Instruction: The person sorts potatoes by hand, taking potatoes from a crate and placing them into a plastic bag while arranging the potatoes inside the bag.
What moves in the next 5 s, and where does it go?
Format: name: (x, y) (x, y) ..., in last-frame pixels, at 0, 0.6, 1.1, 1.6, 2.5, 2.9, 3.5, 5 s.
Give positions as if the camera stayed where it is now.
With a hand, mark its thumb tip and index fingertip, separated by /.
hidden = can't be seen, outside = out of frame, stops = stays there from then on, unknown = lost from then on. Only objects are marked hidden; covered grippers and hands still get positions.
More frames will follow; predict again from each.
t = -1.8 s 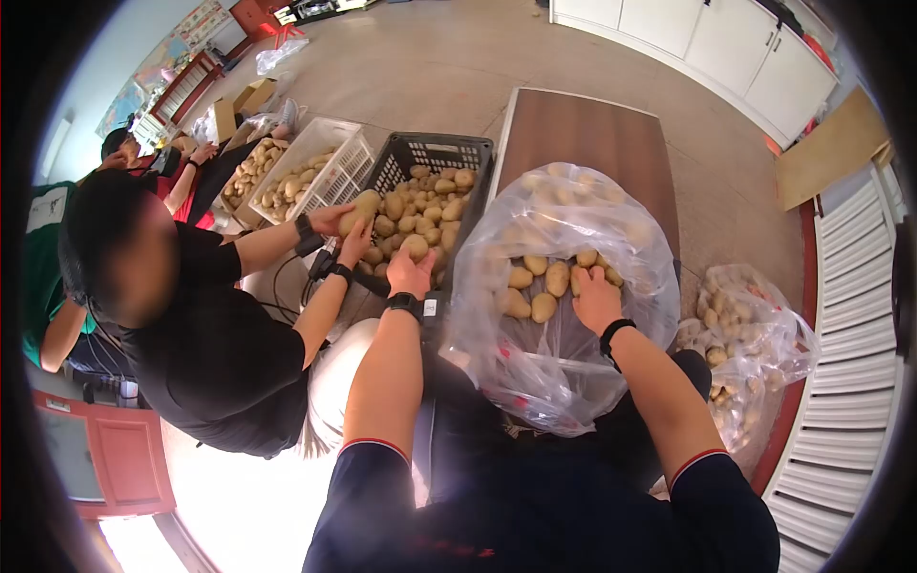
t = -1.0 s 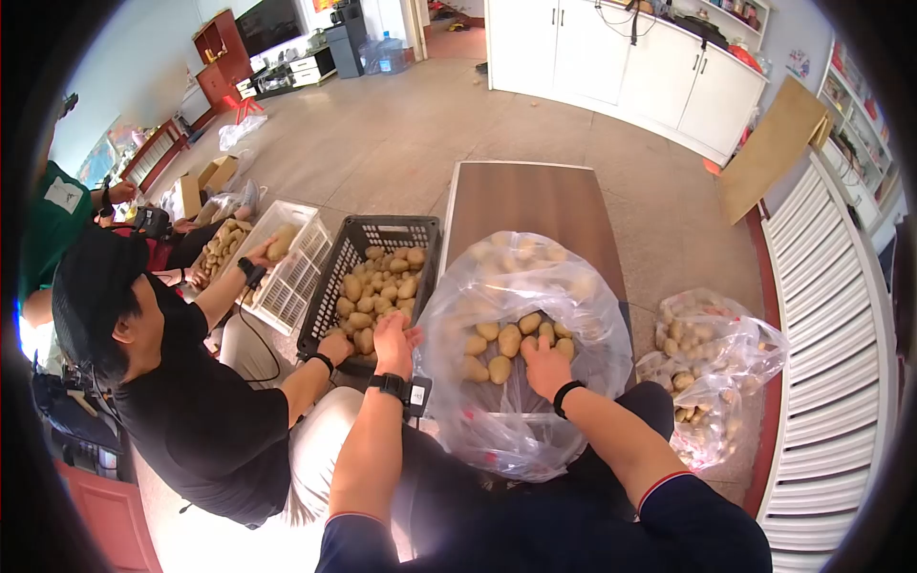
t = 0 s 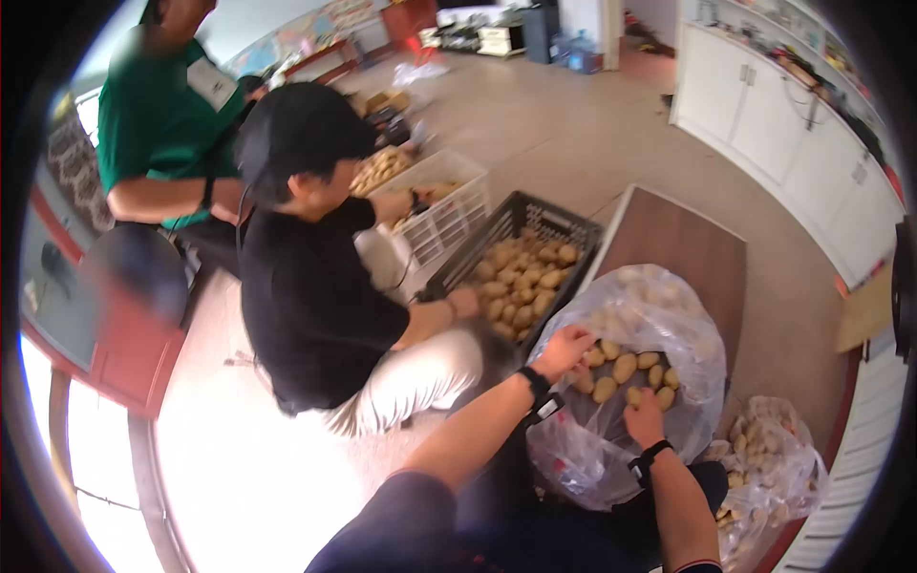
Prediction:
yellow potato: (635, 395) (601, 371) (597, 333) (525, 303) hidden hidden hidden hidden
yellow potato: (665, 397) (665, 397) (665, 397) (669, 378) (650, 392) (656, 407) (619, 375) (516, 309)
left hand: (592, 337)/(593, 340) (612, 350)/(614, 360) (594, 313)/(599, 324) (519, 292)/(524, 294) (513, 306)/(511, 300) (539, 296)/(538, 292) (609, 341)/(605, 348) (520, 308)/(517, 296)
right hand: (629, 408)/(641, 391) (613, 362)/(610, 359) (637, 393)/(647, 382) (656, 393)/(677, 374) (640, 412)/(661, 383) (648, 410)/(667, 398) (635, 362)/(624, 367) (636, 399)/(654, 377)

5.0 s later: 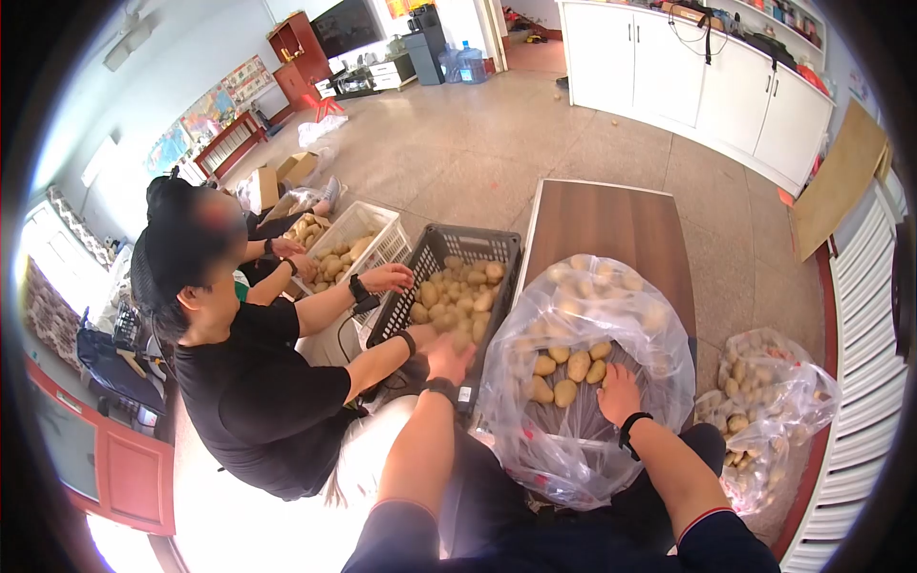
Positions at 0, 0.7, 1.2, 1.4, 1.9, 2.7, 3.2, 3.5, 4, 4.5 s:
yellow potato: (609, 377) (604, 392) (599, 403) (587, 397) (550, 372) (486, 335) (451, 339) (450, 342) (446, 344) hidden
yellow potato: hidden hidden hidden hidden hidden hidden (641, 348) (636, 356) (629, 368) (621, 381)
left hand: (459, 342)/(454, 331) (463, 352)/(449, 348) (439, 337)/(443, 338) (459, 333)/(463, 331) (538, 353)/(544, 360) (476, 324)/(490, 326) (447, 332)/(451, 331) (466, 346)/(450, 340) (453, 346)/(446, 346) (443, 343)/(443, 345)
right hand: (600, 393)/(610, 366) (603, 414)/(607, 389) (593, 409)/(600, 391) (584, 400)/(586, 392) (554, 362)/(556, 380) (623, 365)/(634, 345) (636, 359)/(646, 342) (636, 363)/(647, 346) (619, 390)/(635, 358) (612, 393)/(632, 367)

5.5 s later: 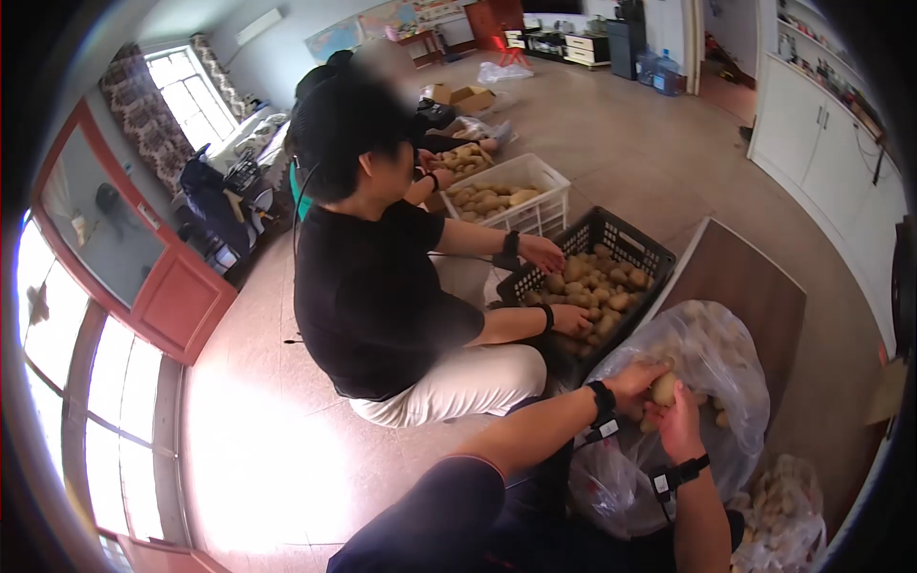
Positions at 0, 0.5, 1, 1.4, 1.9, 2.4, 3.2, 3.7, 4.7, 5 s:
yellow potato: (665, 388) (645, 356) (595, 324) (582, 327) (577, 320) hidden hidden hidden hidden hidden
oval yellow potato: hidden hidden hidden (652, 410) (654, 422) (653, 435) (670, 403) (650, 381) (579, 321) (572, 317)
left hand: (668, 362)/(669, 375) (645, 327)/(650, 337) (588, 305)/(592, 308) (580, 314)/(577, 314) (581, 331)/(577, 321) (600, 316)/(600, 317) (650, 356)/(649, 363) (660, 360)/(661, 367) (577, 312)/(581, 310) (573, 310)/(575, 308)
right hand: (680, 382)/(664, 379) (660, 390)/(666, 382) (642, 417)/(649, 394) (644, 429)/(648, 409) (647, 441)/(651, 418) (655, 448)/(658, 426) (672, 400)/(666, 403) (659, 382)/(657, 374) (679, 417)/(690, 403) (677, 410)/(698, 393)

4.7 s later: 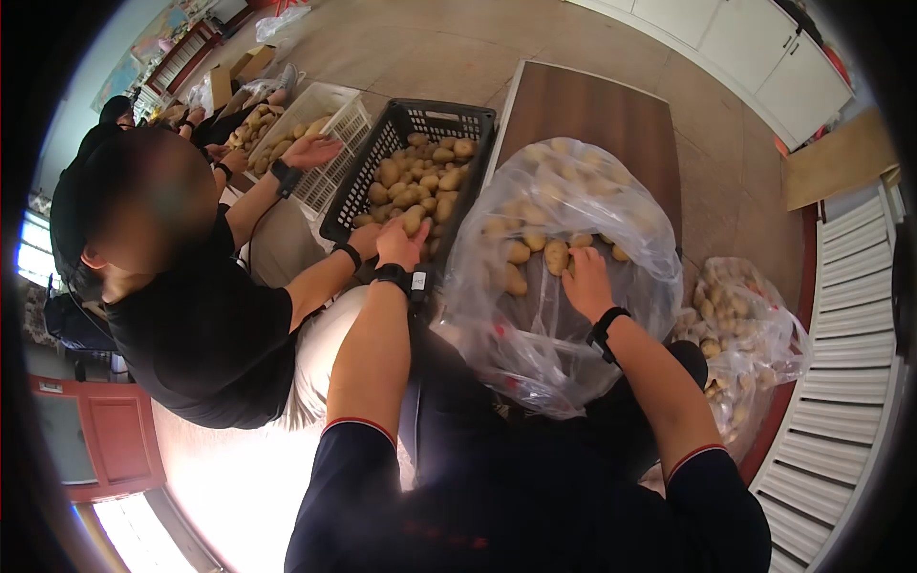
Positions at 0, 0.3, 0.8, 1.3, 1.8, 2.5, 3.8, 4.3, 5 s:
oval yellow potato: (556, 256) (557, 255) (552, 260) (552, 284) (551, 289) (519, 267) (410, 220) (401, 225) hidden
left hand: (399, 216)/(405, 211) (395, 216)/(399, 212) (415, 213)/(414, 209) (424, 209)/(425, 206) (450, 211)/(454, 207) (521, 240)/(524, 253) (399, 213)/(407, 211) (396, 217)/(398, 216) (434, 211)/(436, 210)
right hand: (567, 272)/(572, 253) (562, 265)/(577, 238) (552, 273)/(561, 248) (557, 297)/(561, 270) (554, 301)/(555, 276) (527, 250)/(523, 250) (570, 294)/(571, 288) (585, 285)/(593, 271) (564, 304)/(570, 286)

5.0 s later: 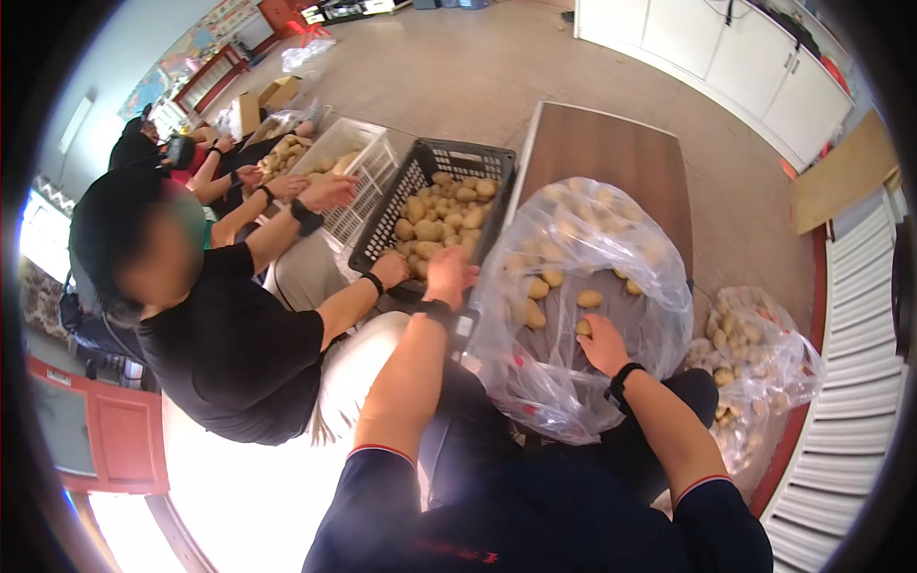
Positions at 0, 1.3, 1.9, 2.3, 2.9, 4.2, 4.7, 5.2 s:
small yellow potato: (585, 328) (487, 251) (442, 256) (442, 258) hidden hidden hidden hidden
small yellow potato: (589, 298) hidden (583, 313) (585, 322) (586, 328) (537, 298) (526, 297) (491, 261)
left hand: (459, 248)/(461, 247) (480, 237)/(494, 242) (461, 259)/(449, 248) (456, 255)/(445, 248) (445, 254)/(441, 252) (509, 264)/(515, 270) (527, 274)/(534, 279) (492, 252)/(500, 250)
right hand: (580, 336)/(586, 319) (582, 303)/(583, 286) (589, 325)/(586, 306) (588, 334)/(587, 316) (589, 340)/(589, 321) (542, 286)/(537, 301) (532, 287)/(525, 294) (582, 306)/(583, 302)

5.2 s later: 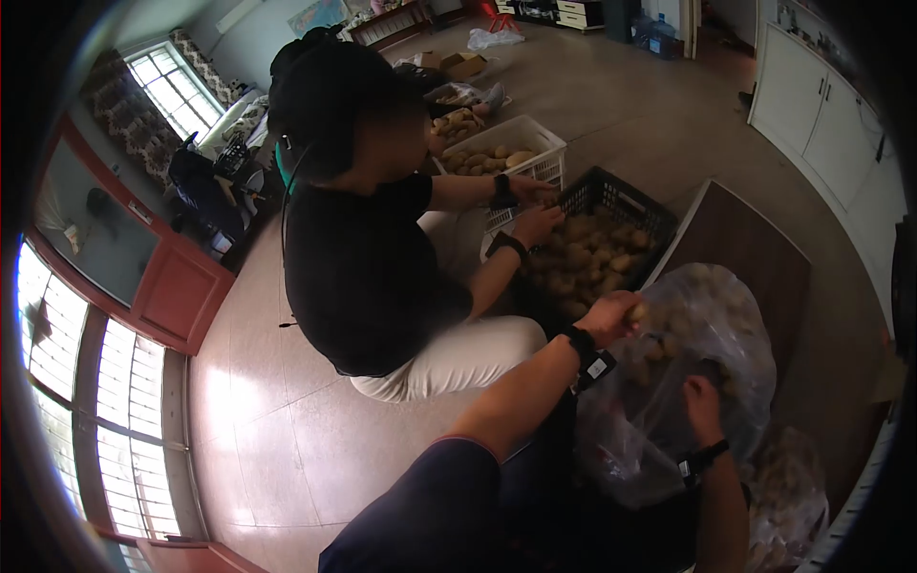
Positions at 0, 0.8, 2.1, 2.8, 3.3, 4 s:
small yellow potato: (636, 311) (591, 285) (581, 284) (586, 284) hidden hidden
yellow potato: hidden hidden (729, 367) (704, 371) (688, 377) (673, 386)
small yellow potato: hidden hidden (734, 384) (730, 399) (727, 411) (720, 413)
left hand: (644, 303)/(649, 304) (593, 287)/(596, 271) (583, 276)/(581, 273) (583, 278)/(581, 271) (587, 276)/(584, 273) (637, 296)/(634, 290)
right hand: (686, 385)/(687, 382) (726, 378)/(735, 377) (745, 349)/(750, 348) (710, 381)/(721, 370) (691, 391)/(702, 375) (664, 404)/(676, 377)

